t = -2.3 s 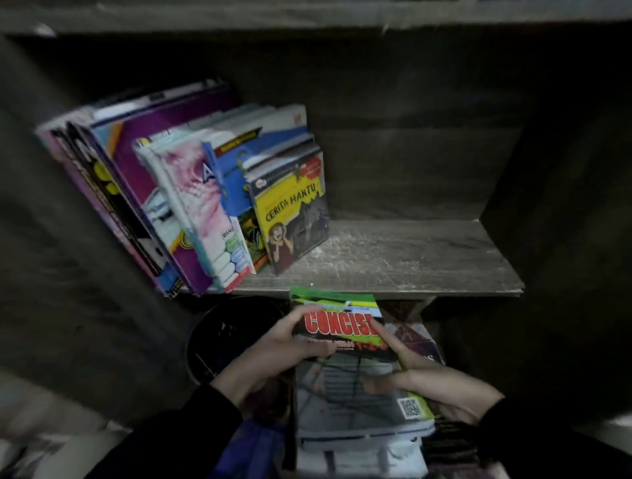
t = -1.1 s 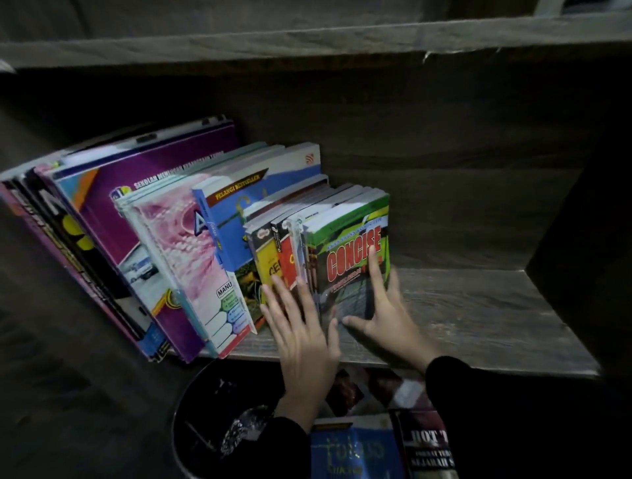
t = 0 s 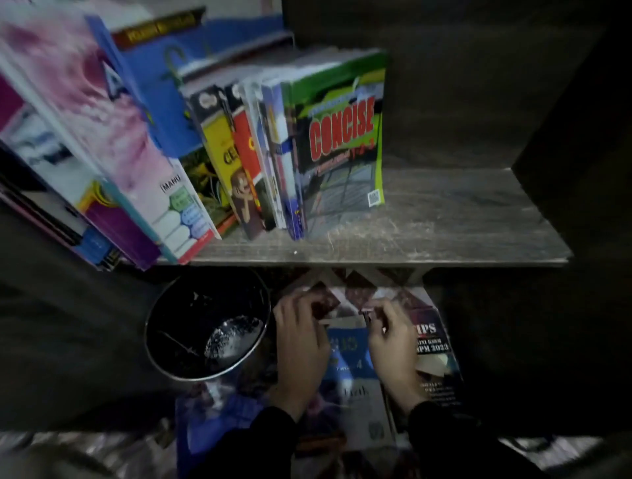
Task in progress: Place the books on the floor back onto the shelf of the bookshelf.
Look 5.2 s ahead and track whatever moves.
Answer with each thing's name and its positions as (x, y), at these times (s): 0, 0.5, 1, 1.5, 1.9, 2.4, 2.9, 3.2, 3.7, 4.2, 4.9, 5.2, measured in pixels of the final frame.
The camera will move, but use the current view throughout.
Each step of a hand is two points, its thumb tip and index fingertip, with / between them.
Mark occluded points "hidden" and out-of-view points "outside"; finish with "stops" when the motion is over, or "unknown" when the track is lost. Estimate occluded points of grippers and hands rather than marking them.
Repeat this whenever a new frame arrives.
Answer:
blue Fokus Fizik textbook stack: (346, 385) (335, 375) (335, 375) (350, 382) (359, 406) (422, 168) (376, 113) (367, 122) (353, 213) stops
stack of books with black Hot Tips cover: (427, 360) (427, 360) (427, 360) (427, 360) (427, 360) (427, 360) (427, 360) (427, 360) (427, 360) (427, 360) (419, 338) (420, 337)
left hand: (315, 325)/(318, 304) (329, 375)/(294, 362) (326, 372)/(291, 350) (347, 358)/(354, 332) (326, 353)/(337, 310) (366, 169)/(381, 49) (349, 171)/(353, 95) (329, 239)/(345, 167) (368, 259)/(382, 221) (394, 359)/(382, 333) (412, 375)/(377, 338) (408, 364)/(379, 336)
right hand: (377, 318)/(364, 309) (345, 393)/(372, 365) (340, 380)/(369, 348) (364, 354)/(355, 367) (394, 405)/(390, 339) (457, 208)/(492, 27) (407, 136)/outside (394, 153)/(435, 70) (447, 215)/(431, 198) (430, 282)/(437, 250) (421, 372)/(451, 342) (418, 373)/(451, 339)

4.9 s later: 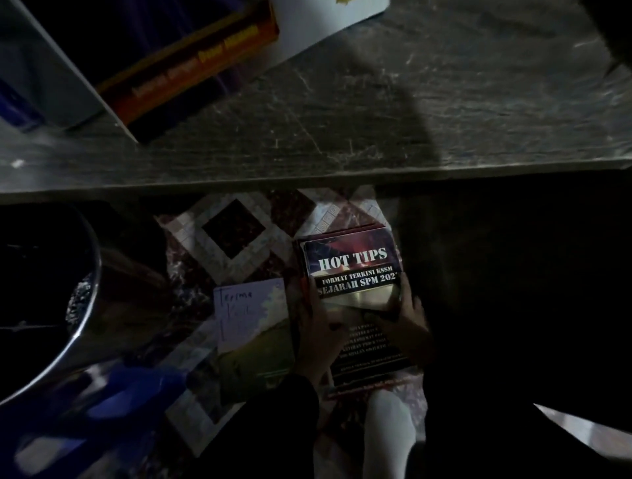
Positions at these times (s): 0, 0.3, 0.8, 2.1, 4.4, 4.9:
purple Terima Kasih Luka novel: (254, 338) (254, 338) (254, 338) (254, 338) (264, 339) (303, 375)
left hand: (352, 323)/(311, 275) (348, 310)/(312, 274) (356, 311)/(333, 245) unknown
right hand: (366, 312)/(404, 271) (361, 314)/(404, 268) (369, 285)/(388, 262) unknown

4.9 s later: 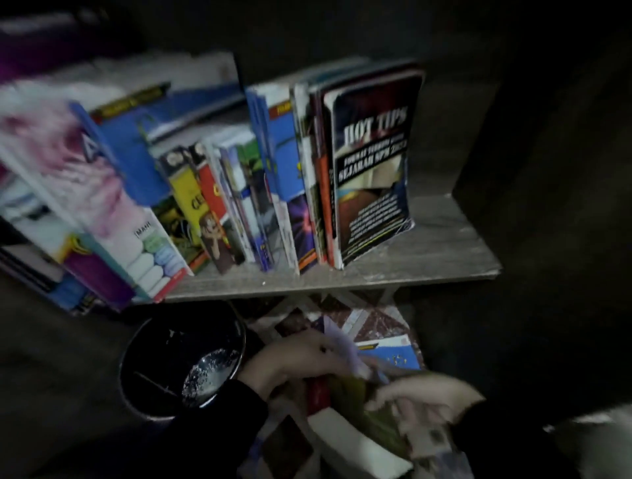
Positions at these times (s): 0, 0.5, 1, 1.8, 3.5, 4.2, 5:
stack of books with black Hot Tips cover: (365, 168) (365, 168) (365, 168) (365, 168) (365, 168) (365, 168) (335, 178)
purple Terima Kasih Luka novel: (355, 405) (401, 216) (375, 199) (382, 203) (382, 203) (382, 203) (360, 216)
blue Fokus Kimia textbook: (395, 358) (395, 358) (395, 358) (388, 394) (404, 357) (428, 173) (401, 181)
left hand: (351, 368)/(354, 365) (406, 230)/(411, 170) (387, 251)/(386, 193) (375, 413)/(356, 399) (422, 337)/(449, 310) (398, 220)/(372, 192) (303, 173)/(224, 153)
right hand: (373, 413)/(352, 367) (437, 243)/(429, 150) (406, 223)/(432, 162) (404, 399)/(418, 373) (390, 382)/(371, 342) (451, 169)/(505, 94) (418, 187)/(429, 182)

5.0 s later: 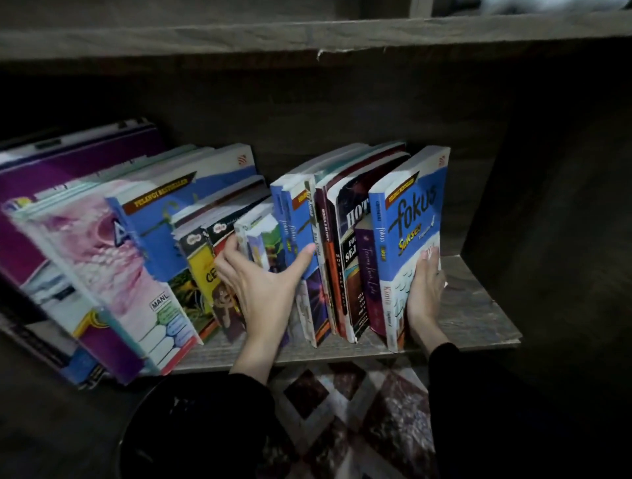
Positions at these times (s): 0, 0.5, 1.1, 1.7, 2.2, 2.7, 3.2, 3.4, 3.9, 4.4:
stack of small books with green Concise cover: (265, 247) (232, 268) (235, 275) (242, 275) (247, 277) (231, 278) (211, 276) (188, 274) (147, 271) (147, 271)
blue Fokus Fizik textbook stack: (299, 247) (273, 252) (272, 253) (262, 272) (262, 272) (262, 272) (262, 272) (262, 272) (262, 272) (240, 268)
stack of books with black Hot Tips cover: (344, 252) (308, 261) (304, 264) (304, 273) (304, 273) (304, 273) (304, 273) (304, 273) (304, 273) (281, 266)
purple Terima Kasih Luka novel: (370, 277) (341, 284) (336, 282) (239, 324) (239, 324) (239, 324) (239, 324) (239, 324) (239, 324) (307, 291)
blue Fokus Kimia textbook: (410, 247) (363, 251) (359, 250) (287, 284) (287, 284) (287, 284) (287, 284) (287, 284) (287, 284) (347, 254)
bunch of comics with yellow Cerita Hantu book: (209, 277) (209, 277) (209, 277) (209, 277) (209, 277) (197, 290) (177, 288) (154, 287) (84, 229) (84, 229)
blue Fokus textbook with green nature picture: (163, 242) (163, 242) (163, 242) (163, 242) (163, 242) (162, 255) (135, 273) (104, 276) (109, 273) (105, 278)
bunch of pink and green workbooks: (109, 281) (109, 281) (109, 281) (109, 281) (97, 268) (108, 272) (82, 284) (45, 286) (55, 278) (56, 303)
bunch of large purple and pink books: (49, 272) (49, 272) (49, 272) outside outside (5, 252) outside outside outside outside
left hand: (313, 247)/(239, 228) (293, 259)/(191, 245) (331, 313)/(258, 280) (113, 301)/outside (133, 278)/(3, 278) (128, 284)/(32, 280) (111, 295)/(13, 307) (89, 285)/outside (130, 293)/(28, 299) (284, 282)/(218, 255)
right hand: (426, 252)/(438, 245) (367, 246)/(366, 237) (374, 284)/(372, 275) (180, 351)/(235, 300) (207, 339)/(277, 301) (185, 322)/(264, 282) (184, 319)/(246, 266) (161, 320)/(227, 267) (204, 353)/(211, 315) (370, 261)/(377, 261)

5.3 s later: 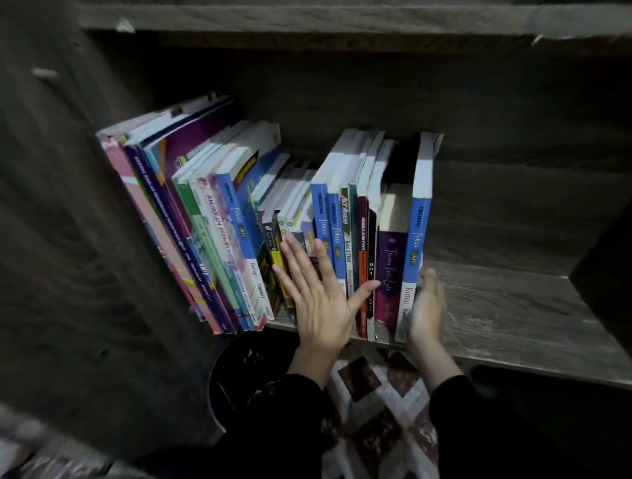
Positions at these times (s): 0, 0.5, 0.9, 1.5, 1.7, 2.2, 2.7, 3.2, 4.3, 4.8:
purple Terima Kasih Luka novel: (391, 267) (390, 266) (390, 266) (390, 266) (390, 266) (390, 266) (390, 266) (390, 266) (398, 286) (423, 394)
blue Fokus Kimia textbook: (417, 247) (417, 242) (417, 242) (417, 242) (417, 242) (417, 242) (417, 242) (417, 242) (457, 244) (425, 228)
blue Fokus textbook with green nature picture: (244, 232) (244, 232) (242, 211) (245, 215) (246, 219) (246, 221) (243, 223) stops
bunch of pink and green workbooks: (212, 247) (212, 247) (209, 220) (221, 226) (225, 229) (225, 230) (220, 231) (212, 238) stops
bunch of large purple and pink books: (163, 222) (163, 222) (155, 197) (177, 214) (182, 219) (180, 220) (175, 217) (162, 218) stops
left hand: (374, 276)/(308, 234) (342, 283)/(311, 234) (225, 252)/(135, 222) (265, 314)/(193, 277) (278, 315)/(201, 291) (287, 309)/(223, 298) (293, 309)/(221, 300) (266, 319)/(244, 292) (416, 304)/(394, 238) (447, 349)/(440, 268)
right hand: (431, 270)/(421, 269) (374, 310)/(405, 272) (234, 265)/(232, 223) (191, 246)/(218, 157) (197, 260)/(219, 157) (217, 266)/(217, 158) (225, 262)/(217, 156) (243, 263)/(236, 188) (424, 229)/(435, 182) (411, 218)/(412, 179)

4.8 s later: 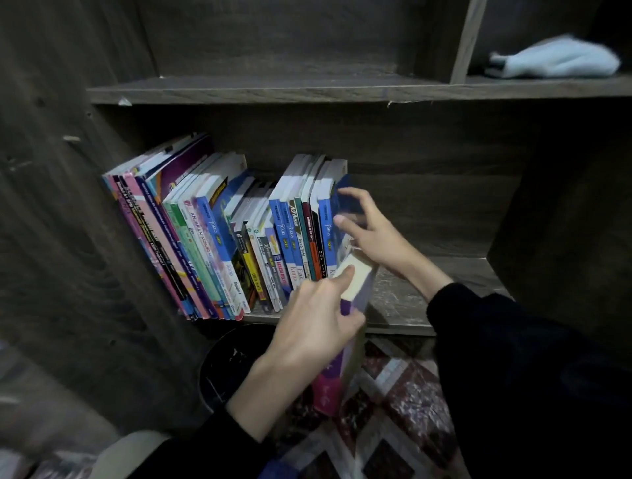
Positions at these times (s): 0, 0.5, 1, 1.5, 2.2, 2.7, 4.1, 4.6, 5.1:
purple Terima Kasih Luka novel: (344, 331) (369, 245) (352, 250) (342, 231) stops
blue Fokus Kimia textbook: (333, 222) (316, 209) stops
bunch of comics with yellow Cerita Hantu book: (250, 262) (250, 262) (250, 262) (250, 262) (250, 262) (245, 221) (240, 321) (340, 324) (370, 232)
left hand: (356, 300)/(352, 249) (372, 233)/(366, 204) (313, 288)/(323, 268) (268, 257)/(257, 208) (264, 269)/(251, 227) (252, 241)/(248, 215) (232, 304)/(213, 262) (341, 286)/(330, 241) (375, 237)/(365, 210)
right hand: (337, 218)/(336, 192) (354, 305)/(372, 259) (352, 291)/(364, 244) (287, 235)/(290, 189) (291, 238)/(291, 194) (290, 238)/(291, 194) (282, 240)/(276, 195) (350, 353)/(348, 311) (359, 289)/(380, 248)

